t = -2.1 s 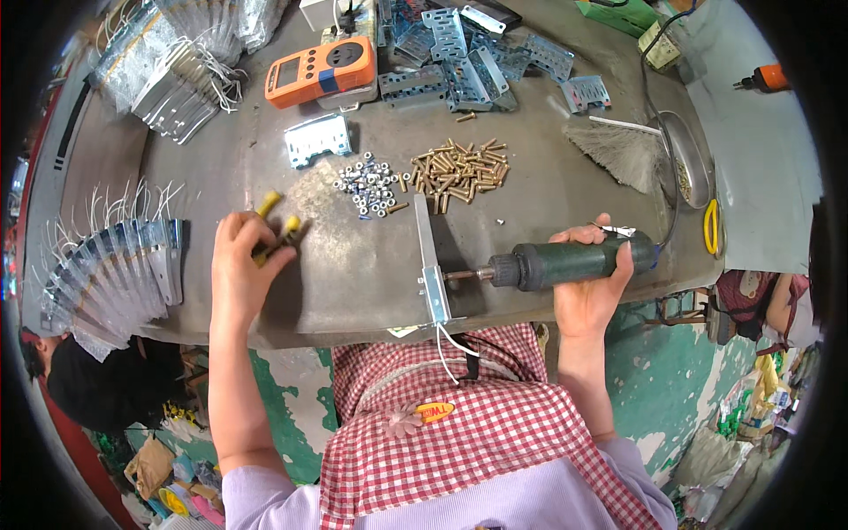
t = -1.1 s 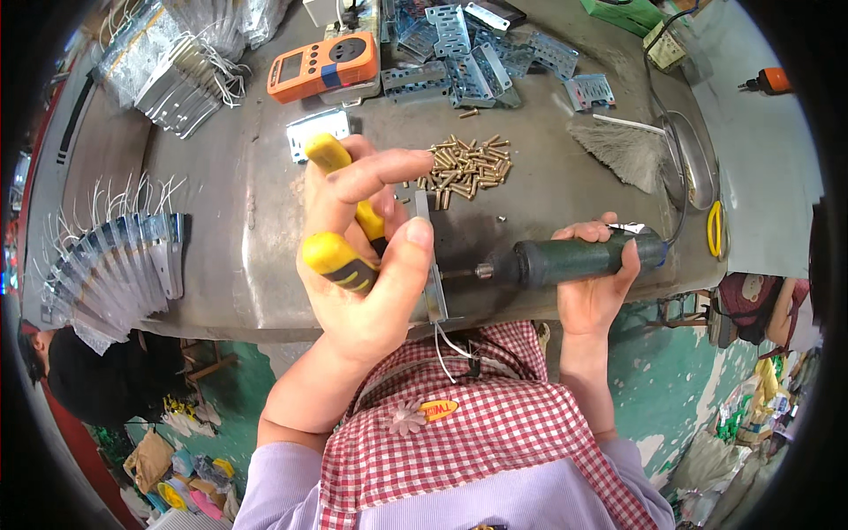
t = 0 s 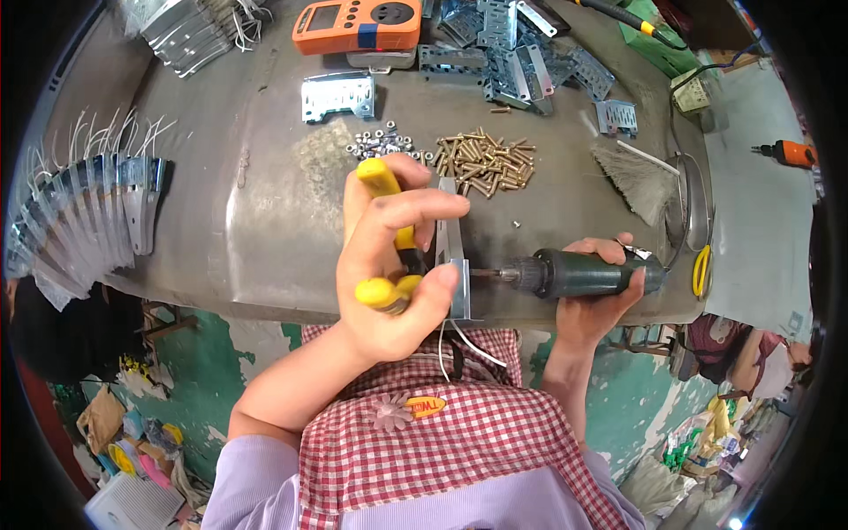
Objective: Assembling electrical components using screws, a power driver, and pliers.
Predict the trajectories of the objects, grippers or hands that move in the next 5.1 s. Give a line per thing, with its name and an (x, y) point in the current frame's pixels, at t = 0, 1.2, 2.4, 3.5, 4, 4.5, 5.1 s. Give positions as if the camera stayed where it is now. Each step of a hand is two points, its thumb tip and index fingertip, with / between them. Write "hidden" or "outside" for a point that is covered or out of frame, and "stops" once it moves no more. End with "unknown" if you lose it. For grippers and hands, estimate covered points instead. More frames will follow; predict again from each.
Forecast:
yellow-handled pliers: (400, 254) (375, 255) (261, 229) stops
dark green power driver: (583, 274) (578, 292) (585, 263) (643, 195) stops
metal heating plate with white wires: (454, 258) (433, 257) (425, 248) (133, 196) (150, 205) stops
metal heating plate with white wires: (199, 50) (199, 50) (199, 50) (199, 50) (205, 26) (404, 259) (391, 266)
perforated blue metal bracket: hidden hidden hidden (545, 87) (442, 290) (423, 296) (399, 246)
left hand: (451, 277)/(458, 204) (418, 244)/(402, 188) (392, 255)/(444, 218) (142, 167)/(98, 149) (195, 11)/(192, 3) (353, 247)/(332, 220) (410, 269)/(428, 265)
right hand: (644, 275)/(629, 239) (628, 289)/(613, 256) (637, 248)/(617, 218) (566, 124)/(558, 80) (471, 318)/(450, 262) (445, 310)/(453, 225) (499, 234)/(507, 194)

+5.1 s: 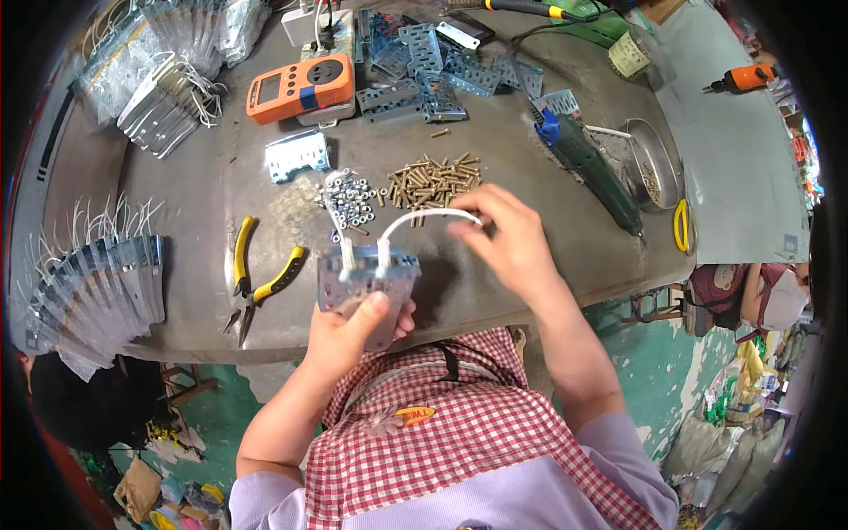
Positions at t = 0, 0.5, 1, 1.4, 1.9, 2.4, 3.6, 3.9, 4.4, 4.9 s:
dark green power driver: (590, 172) (590, 172) (590, 172) (590, 172) (590, 172) (590, 172) (554, 252) (559, 262) (549, 260) (551, 259)
metal heating plate with white wires: (371, 294) (362, 285) (385, 307) (376, 295) (383, 287) (395, 280) (420, 293) (430, 295) stops
perforated blue metal bracket: (368, 276) (351, 245) (399, 310) (371, 263) (380, 250) (386, 268) (414, 265) (428, 270) (426, 269) (421, 269)
brass screw: hidden (417, 239) (414, 261) (412, 279) hidden hidden hidden hidden hidden hidden
brass screw: hidden hidden hidden hidden (388, 273) hidden (435, 284) (448, 288) hidden hidden
left hand: (380, 293)/(399, 287) (344, 258)/(386, 265) (386, 334)/(398, 322) (368, 291)/(403, 294) (375, 277)/(387, 261) (398, 302)/(373, 256) (431, 301)/(394, 240) (444, 308)/(412, 245) (439, 314)/(401, 241) (339, 260)/(342, 247)
right hand: (459, 244)/(457, 206) (432, 245)/(428, 233) (413, 321)/(419, 281) (415, 287)/(404, 260) (398, 278)/(395, 265) (401, 298)/(424, 278) (615, 230)/(591, 203) (616, 248)/(595, 221) (601, 244)/(577, 210) (602, 242)/(576, 209)

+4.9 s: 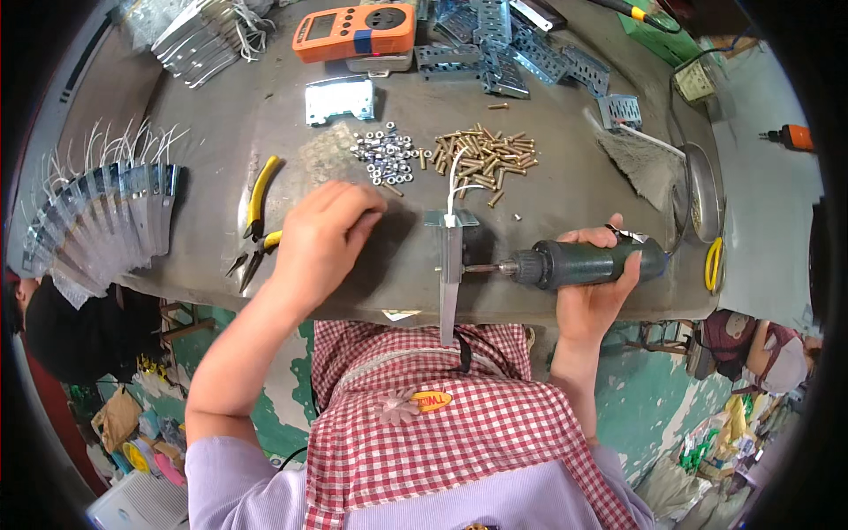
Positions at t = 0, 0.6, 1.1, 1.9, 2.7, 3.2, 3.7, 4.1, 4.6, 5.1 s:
dark green power driver: (586, 264) (584, 269) (599, 262) (592, 280) (603, 287) (600, 280) (587, 284) stops
metal heating plate with white wires: (450, 276) (447, 279) (435, 277) (460, 307) (455, 274) (464, 273) (458, 272) stops
perforated blue metal bracket: (450, 245) (447, 250) (432, 246) (477, 342) (455, 317) (464, 309) (457, 311) stops
small silver nut: hidden hidden hidden hidden hidden hidden hidden hidden (415, 251) (438, 291)
left hand: (365, 219)/(371, 205) (427, 281)/(421, 275) (439, 279)/(415, 237) (444, 397)/(462, 314) (449, 346)/(468, 278) (476, 337)/(492, 277) (361, 197)/(353, 183) (371, 194)/(374, 177) (397, 251)/(392, 245) (436, 303)/(435, 284)
right hand: (641, 259)/(621, 218) (640, 265)/(622, 231) (645, 263)/(633, 226) (651, 278)/(634, 236) (667, 289)/(653, 244) (657, 284)/(644, 245) (646, 281)/(627, 239) (644, 278)/(626, 236) stops

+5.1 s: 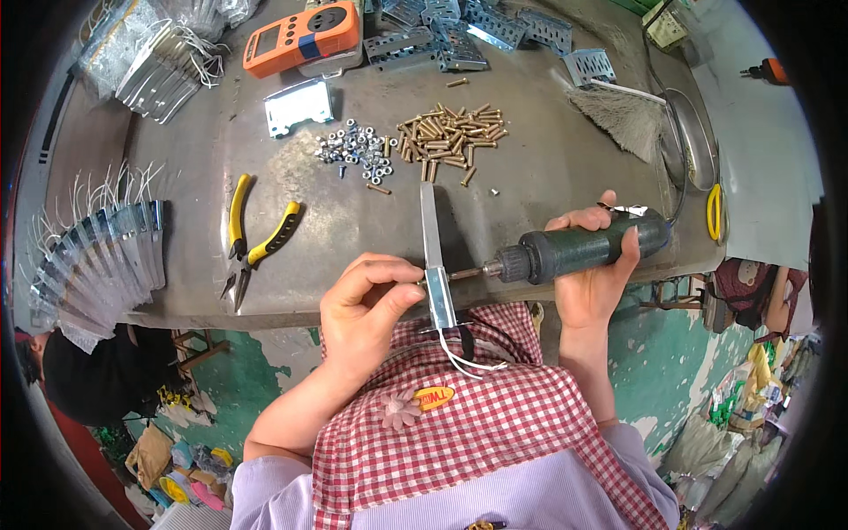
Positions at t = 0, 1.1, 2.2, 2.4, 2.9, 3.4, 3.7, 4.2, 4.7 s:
yellow-handled pliers: (246, 249) (246, 249) (257, 256) (343, 268) (370, 267) (413, 272) (411, 259) (367, 273) (378, 268)
dark green power driver: (576, 249) (579, 254) (576, 255) (577, 251) (582, 258) (581, 263) (585, 257) (591, 257) (594, 272)
perforated blue metal bracket: (440, 298) (438, 299) (439, 300) (439, 300) (441, 298) (446, 296) (449, 294) (455, 288) (436, 292)
left hand: (422, 294)/(418, 274) (416, 290)/(414, 279) (300, 251)/(286, 216) (405, 302)/(367, 163) (464, 276)/(421, 219) (490, 293)/(441, 247) (496, 288)/(447, 243) (431, 310)/(408, 214) (426, 272)/(427, 242)
right hand: (638, 232)/(613, 196) (639, 242)/(614, 208) (639, 243)/(614, 204) (638, 239)/(613, 201) (641, 249)/(623, 212) (637, 256)/(620, 226) (642, 253)/(625, 221) (655, 255)/(639, 211) (643, 266)/(629, 225)

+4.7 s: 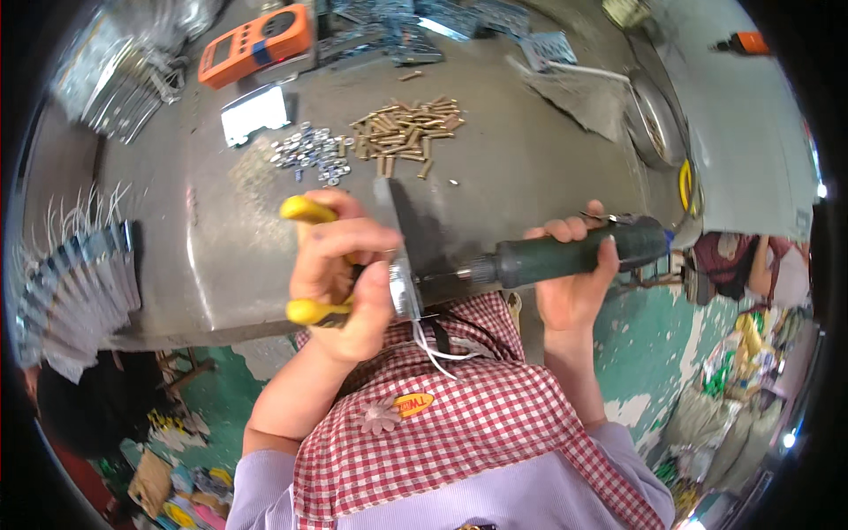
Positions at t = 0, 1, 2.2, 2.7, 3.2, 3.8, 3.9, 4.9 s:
yellow-handled pliers: (338, 268) (335, 257) hidden (203, 262) stops
dark green power driver: (567, 256) (558, 247) (634, 99) (637, 114) stops
metal heating plate with white wires: (399, 252) (400, 251) (198, 233) (135, 280) (133, 279) (134, 272) (123, 266) (124, 269)
perforated blue metal bracket: (404, 289) (402, 288) (207, 229) (129, 257) (128, 257) (127, 255) (119, 246) (118, 241)
left hand: (387, 267)/(385, 237) (348, 255)/(342, 223) (229, 271)/(185, 227) (127, 301)/(104, 303) (152, 318)/(115, 309) (160, 302)/(127, 306) (152, 290)/(117, 296) (105, 425)/(94, 414)
right hand: (618, 245)/(600, 205) (613, 239)/(588, 209) (620, 96)/(643, 68) (596, 42)/(598, 17) unknown

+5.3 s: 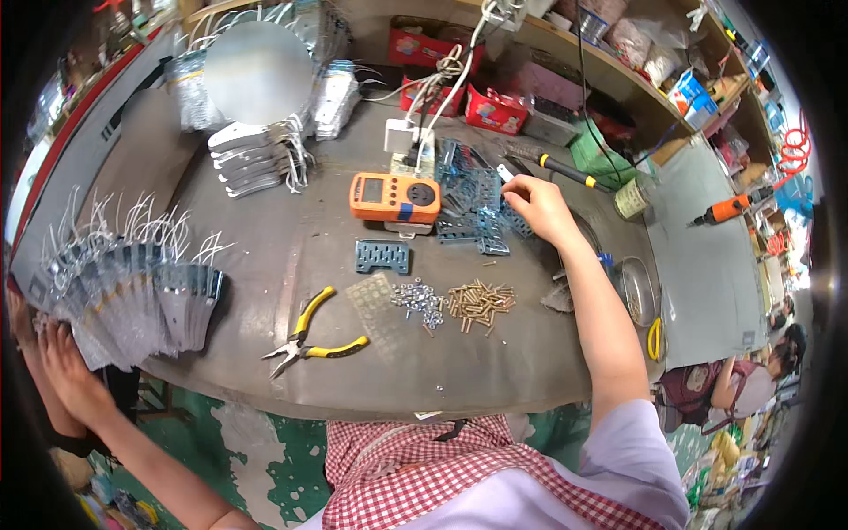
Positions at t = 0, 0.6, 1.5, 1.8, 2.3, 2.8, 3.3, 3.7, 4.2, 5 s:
metal heating plate with white wires: hidden hidden hidden hidden (259, 160) (438, 305) (465, 355) (473, 415) (482, 420) (426, 369)
perforated blue metal bracket: hidden hidden hidden hidden (457, 232) (436, 329) (471, 370) (479, 399) (488, 406) (423, 346)
left hand: (55, 347)/(50, 326) (54, 283)/(52, 260) (150, 319)/(97, 299) (115, 329)/(80, 330) (247, 148)/(251, 116) (434, 323)/(427, 287) (454, 355)/(452, 336) (479, 424)/(456, 366) (488, 418)/(494, 429) (432, 360)/(441, 365)
right hand: (509, 198)/(506, 190) (321, 355)/(293, 352) (83, 273)/(77, 240) (205, 228)/(197, 191) (476, 233)/(476, 225) (447, 313)/(444, 312) (458, 379)/(466, 328) (486, 421)/(483, 387) (499, 411)/(495, 386) (467, 366)/(471, 358)

